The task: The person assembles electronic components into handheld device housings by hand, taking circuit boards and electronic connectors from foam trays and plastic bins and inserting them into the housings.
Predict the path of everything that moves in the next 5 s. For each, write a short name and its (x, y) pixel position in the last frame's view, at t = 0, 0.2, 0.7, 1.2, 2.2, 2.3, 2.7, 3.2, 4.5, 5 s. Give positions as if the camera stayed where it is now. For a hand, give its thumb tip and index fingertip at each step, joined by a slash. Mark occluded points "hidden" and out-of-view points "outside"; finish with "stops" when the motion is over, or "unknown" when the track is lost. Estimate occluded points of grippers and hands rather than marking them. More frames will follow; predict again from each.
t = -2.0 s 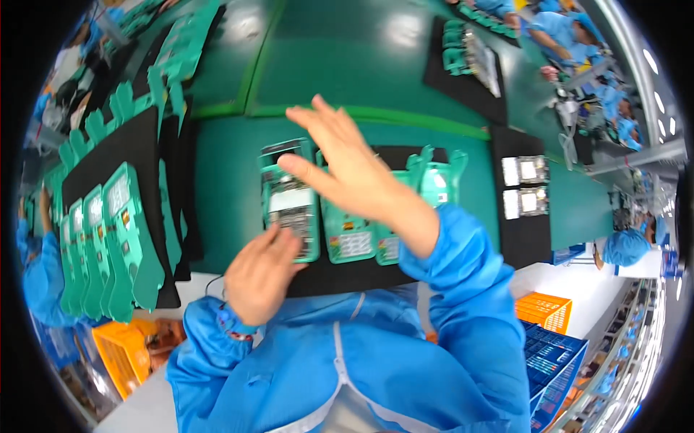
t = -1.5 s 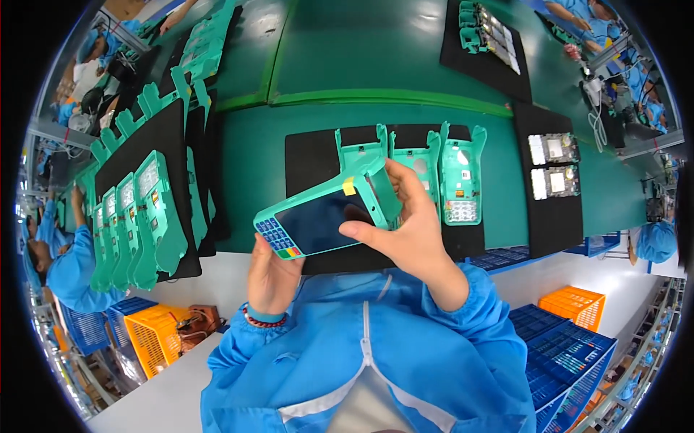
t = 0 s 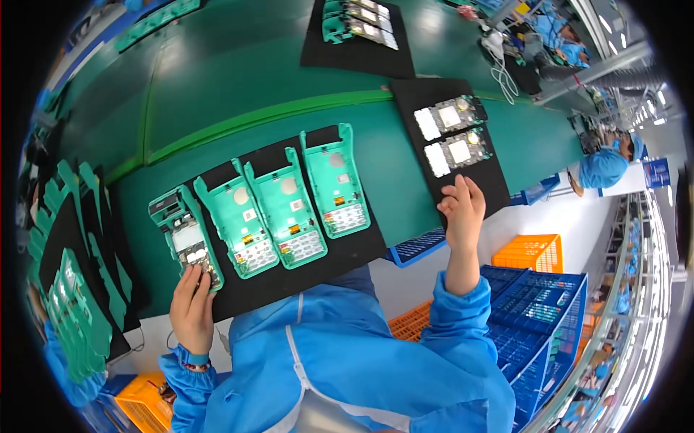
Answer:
green terminal housing: (236, 220) (236, 220) (236, 220) (236, 220) (236, 220) (236, 220) (236, 220) (234, 255) (227, 278) (226, 273)
circuit board with green end cap: (458, 152) (463, 150) (290, 241) (277, 275) (262, 328) (268, 335) (246, 254) (235, 253) (236, 268) (233, 242)
left hand: (206, 296)/(206, 277) (215, 294)/(215, 277) (306, 301)/(263, 238) (277, 315)/(252, 258) (258, 367)/(239, 305) (247, 366)/(244, 309) (236, 319)/(233, 309) (234, 311)/(234, 292) (188, 315)/(206, 306) (186, 320)/(194, 296)
right hand: (461, 177)/(460, 176) (477, 158)/(470, 162) (298, 304)/(310, 296) (290, 286)/(288, 242) (277, 348)/(249, 327) (278, 362)/(250, 331) (232, 269)/(220, 237) (198, 264)/(205, 228) (227, 316)/(231, 245) (254, 279)/(269, 219)

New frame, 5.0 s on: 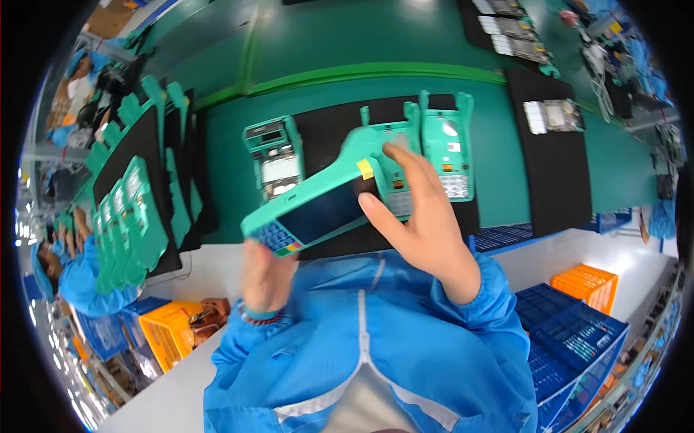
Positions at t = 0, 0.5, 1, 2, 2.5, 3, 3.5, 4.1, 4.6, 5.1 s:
green terminal housing: (320, 202) (329, 159) (332, 165) stops
circuit board with green end cap: (330, 177) (329, 157) (332, 165) stops
circuit board with green end cap: (553, 116) (553, 116) (486, 138) (360, 246) (368, 254) (375, 240) (387, 231) (395, 244) (393, 285) (417, 184)
left hand: (265, 242)/(282, 218) (352, 221)/(359, 193) (384, 232)/(377, 184) (361, 283)/(353, 214) (353, 265)/(347, 234) (354, 258)/(350, 242) (353, 263)/(353, 248) (361, 277)/(357, 270) (369, 257)/(388, 242) (367, 248)/(372, 236)
right hand: (367, 204)/(395, 147) (546, 142)/(543, 138) (514, 138)/(510, 152) (400, 257)/(396, 250) (382, 254)/(387, 239) (361, 254)/(376, 224) (361, 259)/(376, 236) (364, 277)/(381, 256) (398, 290)/(403, 240) (422, 183)/(426, 154)

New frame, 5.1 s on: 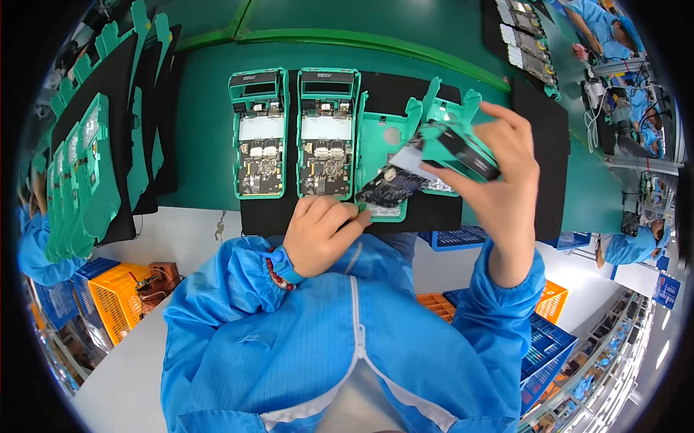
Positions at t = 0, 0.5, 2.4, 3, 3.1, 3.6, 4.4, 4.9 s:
green terminal housing: (386, 152) (401, 152) (398, 129) stops
circuit board with green end cap: (423, 165) (393, 157) (389, 129) (400, 131) stops
circuit board with green end cap: hidden hidden (529, 55) (529, 55) (529, 55) (529, 55) (539, 71) (552, 90)
black foam tray: hidden hidden hidden hidden hidden outside (541, 13) (543, 23)
circuit board with green end cap: hidden hidden hidden hidden hidden hidden (532, 13) (540, 29)
left hand: (356, 226)/(366, 214) (362, 215)/(382, 202) (405, 210)/(421, 196) (412, 195)/(432, 185) (411, 192)/(431, 183) (409, 187)/(429, 173) (402, 197)/(422, 181) (403, 208)/(419, 192)
right hand: (445, 165)/(462, 134) (403, 142)/(419, 105) (511, 148)/(533, 122) (541, 70)/(546, 63) (530, 69)/(541, 65) (546, 68)/(538, 66) (540, 37)/(531, 41) (555, 65)/(549, 66)

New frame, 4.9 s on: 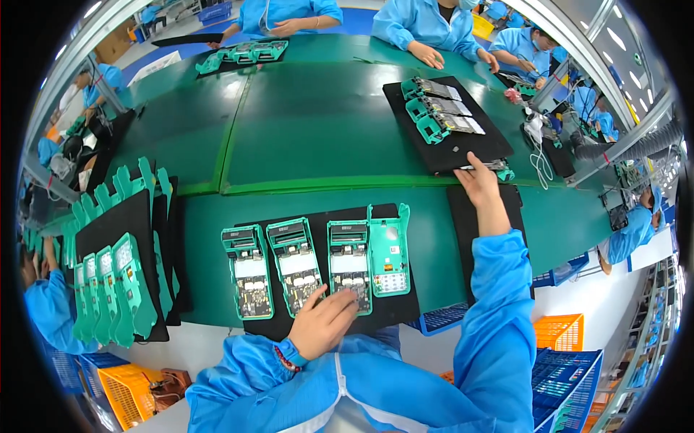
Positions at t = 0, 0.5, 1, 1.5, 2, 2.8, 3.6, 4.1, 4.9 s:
circuit board with green end cap: (486, 167) (481, 176) (481, 180) (489, 181) (490, 178) (510, 184) (509, 256) (410, 290) (357, 314)
black foam tray: (447, 123) (449, 134) (445, 134) (442, 132) (444, 130) (449, 149) (470, 200) (462, 205) (462, 205)
circuit board with green end cap: (450, 127) (447, 137) (445, 138) (442, 138) (444, 135) (446, 148) (468, 216) (462, 222) (462, 222)
circuit board with green end cap: (439, 107) (438, 115) (436, 116) (435, 116) (436, 112) (438, 127) (461, 183) (455, 190) (455, 190)
left hand: (349, 321)/(356, 309) (356, 317)/(360, 304) (351, 317)/(356, 304) (348, 316)/(352, 304) (350, 313)/(355, 300) (349, 319)/(353, 306) (365, 310)/(371, 298) (401, 336)/(388, 278) (351, 348)/(342, 295)
right hand: (469, 154)/(466, 156) (463, 166)/(458, 169) (465, 171)/(458, 182) (464, 165)/(454, 179) (469, 167)/(465, 175) (480, 174)/(483, 181) (529, 254)/(518, 258) (432, 304)/(430, 320) (373, 332)/(374, 324)

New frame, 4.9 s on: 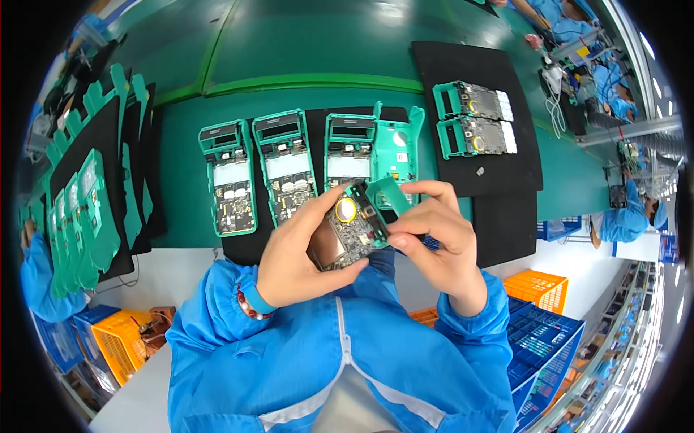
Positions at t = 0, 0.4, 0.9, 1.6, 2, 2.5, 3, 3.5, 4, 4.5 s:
green terminal housing: (397, 152) (397, 152) (397, 152) (397, 152) (404, 180) (406, 177) (405, 174) (406, 180) (410, 175) (393, 191)
circuit board with green end cap: (356, 225) (379, 234) (409, 258) (422, 182) (409, 176) (409, 175) (408, 174) (409, 179) (412, 175) hidden
left hand: (354, 266)/(345, 190) (328, 231)/(353, 238) (390, 290)/(401, 226) (377, 242)/(384, 232) (379, 227)/(403, 209) (391, 226)/(406, 206) (390, 228)/(408, 207) (394, 233)/(409, 211) (400, 239)/(415, 213) (357, 225)/(362, 196)
right hand: (387, 243)/(389, 232) (378, 252)/(384, 241) (420, 294)/(447, 219) (428, 181)/(445, 152) (406, 166)/(424, 141) (407, 147)/(426, 119) (413, 138)/(421, 130) (407, 151)/(428, 122) (407, 150)/(437, 133) (458, 205)/(469, 141)

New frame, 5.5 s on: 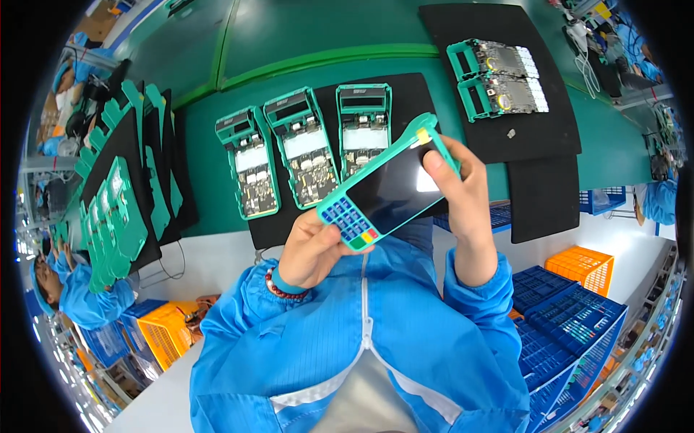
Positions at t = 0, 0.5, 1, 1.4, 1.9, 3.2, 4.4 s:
green terminal housing with circuit board: (248, 162) (248, 162) (248, 162) (266, 180) (231, 156) (285, 49) (285, 49)
green terminal housing: (303, 148) (303, 148) (303, 148) (314, 172) (251, 109) (287, 24) (287, 24)
green terminal housing: (364, 132) (364, 132) (364, 132) (356, 171) (266, 66) (292, 2) (292, 2)
green terminal housing: (385, 186) (434, 169) (410, 139) (404, 171) (282, 26) outside outside
circuit board with green end cap: (303, 148) (303, 148) (303, 148) (314, 172) (251, 109) (287, 24) (287, 24)
circuit board with green end cap: (364, 132) (364, 132) (364, 132) (356, 171) (266, 66) (292, 2) (292, 2)
circuit board with green end cap: hidden (426, 164) (410, 139) (404, 171) (282, 26) outside outside
black foam tray: (338, 160) (338, 160) (338, 160) (332, 188) (281, 119) (286, 34) (286, 34)
black foam tray of green housings: (117, 200) (117, 200) (117, 200) (117, 200) (117, 200) (140, 236) (150, 232)
left hand: (327, 229)/(352, 211) (384, 242)/(400, 214) (224, 195)/(200, 170) (225, 208)/(242, 194) (197, 191)/(213, 167) (127, 308)/(129, 295) unknown
right hand: (423, 156)/(421, 141) (453, 173)/(455, 141) (423, 148)/(449, 119) (416, 192)/(416, 159) (369, 4)/(346, 17) (167, 248)/(183, 232) (157, 190)/(160, 198)

